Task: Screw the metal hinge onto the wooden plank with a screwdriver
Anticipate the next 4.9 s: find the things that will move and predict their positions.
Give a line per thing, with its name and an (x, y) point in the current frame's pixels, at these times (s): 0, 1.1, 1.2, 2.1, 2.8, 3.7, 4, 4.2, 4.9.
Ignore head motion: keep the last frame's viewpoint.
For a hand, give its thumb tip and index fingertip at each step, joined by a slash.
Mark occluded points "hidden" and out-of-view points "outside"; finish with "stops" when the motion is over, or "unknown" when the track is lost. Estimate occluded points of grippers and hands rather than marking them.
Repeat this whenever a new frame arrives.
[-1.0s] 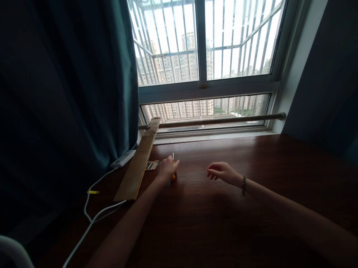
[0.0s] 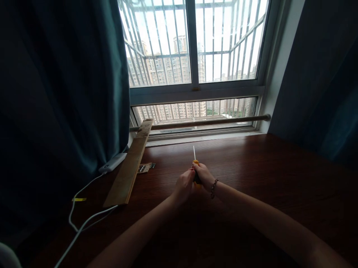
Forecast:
yellow and black screwdriver: (196, 168) (261, 162) (260, 162) (262, 164) stops
small dark screws: (153, 166) (153, 166) (153, 166) hidden hidden hidden (159, 167) (159, 168) (170, 164)
left hand: (197, 174)/(202, 176) (207, 192)/(205, 192) (207, 192)/(205, 192) (163, 162)/(160, 159) (159, 165)/(158, 165) (161, 165)/(159, 163) (161, 166)/(158, 167) (162, 167)/(158, 169) (173, 162)/(171, 169)
right hand: (192, 162)/(192, 168) (258, 162)/(259, 162) (258, 162)/(259, 163) (209, 174)/(208, 176) (209, 177)/(208, 180) stops

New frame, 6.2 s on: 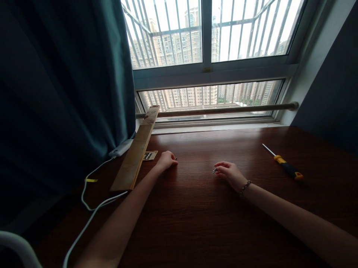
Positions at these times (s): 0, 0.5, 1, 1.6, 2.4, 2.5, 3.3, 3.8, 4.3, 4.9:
left hand: (177, 163)/(175, 161) (188, 164)/(188, 163) (210, 174)/(211, 173) (216, 181)/(217, 163) (217, 173)/(218, 178) (216, 173)/(219, 177) (215, 171)/(218, 175) (217, 175)/(223, 177) (220, 181)/(223, 172) (216, 178)/(218, 172)
right hand: (216, 168)/(216, 166) (212, 170)/(212, 168) (212, 171)/(211, 170) (210, 173)/(209, 174) (213, 170)/(213, 169) (213, 169)/(213, 168) (213, 169)/(213, 170) (212, 171)/(213, 171) (218, 167)/(219, 170) (267, 164)/(268, 162)

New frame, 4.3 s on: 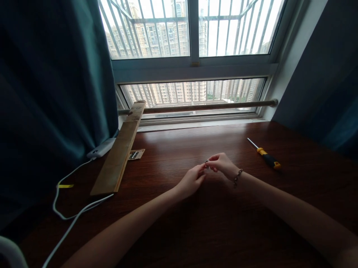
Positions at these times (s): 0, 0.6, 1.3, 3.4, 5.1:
long wooden plank: (121, 147) (121, 147) (121, 147) (122, 155) (219, 150)
small dark screws: (206, 165) hidden hidden (257, 158) (257, 158)
left hand: (209, 175)/(212, 166) (205, 174)/(207, 167) (205, 175)/(208, 169) (118, 159)/(117, 163) (215, 165)/(214, 163)
right hand: (207, 163)/(208, 165) (251, 157)/(252, 155) (253, 158)/(254, 156) (121, 179)/(131, 175) (230, 177)/(227, 177)

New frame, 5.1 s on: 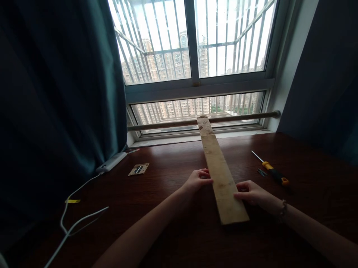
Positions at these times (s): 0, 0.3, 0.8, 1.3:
metal hinge on cardboard pack: (139, 170) (139, 170) (139, 170) (149, 167)
left hand: (215, 181)/(215, 179) (215, 182)/(215, 180) (155, 166)/(145, 162) (155, 167)/(144, 164)
right hand: (233, 194)/(230, 194) (234, 195)/(232, 195) (213, 188)/(214, 182) (187, 191)/(188, 189)

